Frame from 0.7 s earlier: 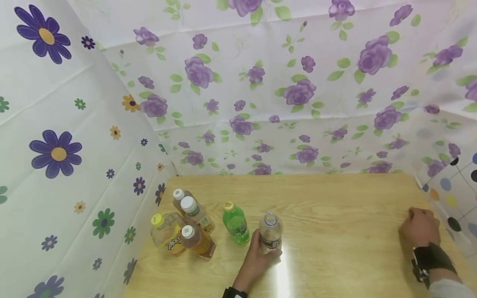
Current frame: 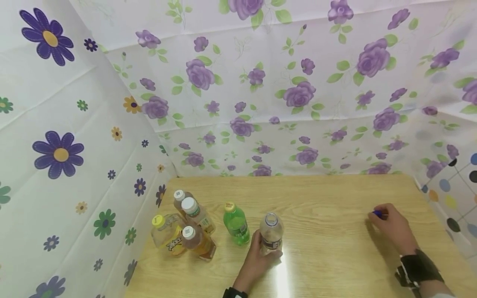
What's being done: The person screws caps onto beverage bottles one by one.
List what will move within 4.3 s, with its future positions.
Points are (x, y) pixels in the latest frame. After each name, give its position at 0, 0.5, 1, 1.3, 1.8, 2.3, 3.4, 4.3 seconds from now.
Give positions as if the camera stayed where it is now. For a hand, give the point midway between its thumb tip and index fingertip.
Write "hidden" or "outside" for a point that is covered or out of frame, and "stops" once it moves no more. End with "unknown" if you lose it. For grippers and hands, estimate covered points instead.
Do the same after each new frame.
blue bottle cap: (378, 214) (331, 206) (291, 219) (290, 217) (282, 223) (277, 221) stops
right hand: (367, 209) (318, 204) (282, 216) (280, 216) (275, 223) (272, 219) stops

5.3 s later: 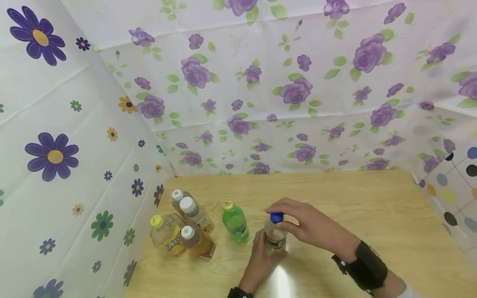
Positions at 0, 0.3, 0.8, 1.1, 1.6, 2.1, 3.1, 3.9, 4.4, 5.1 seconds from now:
blue bottle cap: (277, 218) (278, 217) (277, 220) (279, 217) (280, 218) (281, 219) (281, 214) (285, 213) (284, 218) (290, 210)
right hand: (268, 217) (272, 220) (270, 216) (272, 219) (272, 219) (272, 220) (272, 214) (276, 214) (276, 221) (280, 209)

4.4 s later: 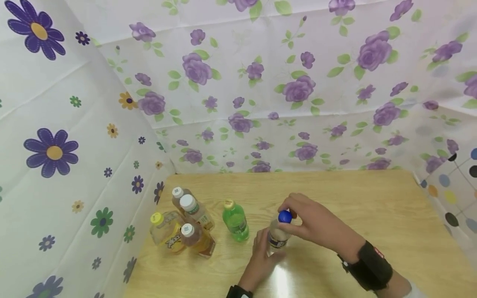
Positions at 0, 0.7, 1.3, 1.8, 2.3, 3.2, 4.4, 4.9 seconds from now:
blue bottle cap: (285, 217) (291, 209) (299, 204) (312, 210) (314, 211) (322, 207) (342, 222) (344, 230)
clear Pepsi bottle: (279, 235) (281, 233) (285, 231) (290, 233) (288, 234) (292, 231) (301, 238) (301, 240)
right hand: (277, 220) (281, 208) (292, 200) (304, 206) (300, 208) (310, 205) (329, 217) (328, 221)

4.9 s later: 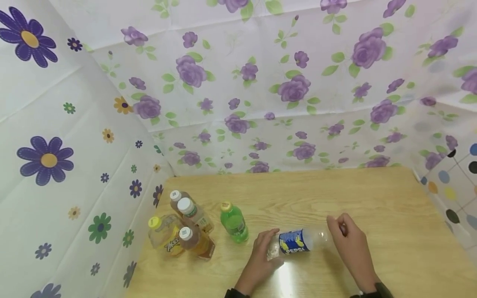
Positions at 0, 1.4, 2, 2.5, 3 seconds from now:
blue bottle cap: (343, 229) (311, 244) (242, 218) (220, 216) (216, 213)
clear Pepsi bottle: (300, 241) (291, 250) (246, 234) (228, 230) (225, 229)
green bottle with yellow cap: (234, 223) (234, 223) (222, 218) (209, 212) (209, 208)
left hand: (277, 241) (284, 245) (244, 235) (229, 236) (225, 240)
right hand: (327, 221) (299, 241) (327, 245) (349, 243) (346, 242)

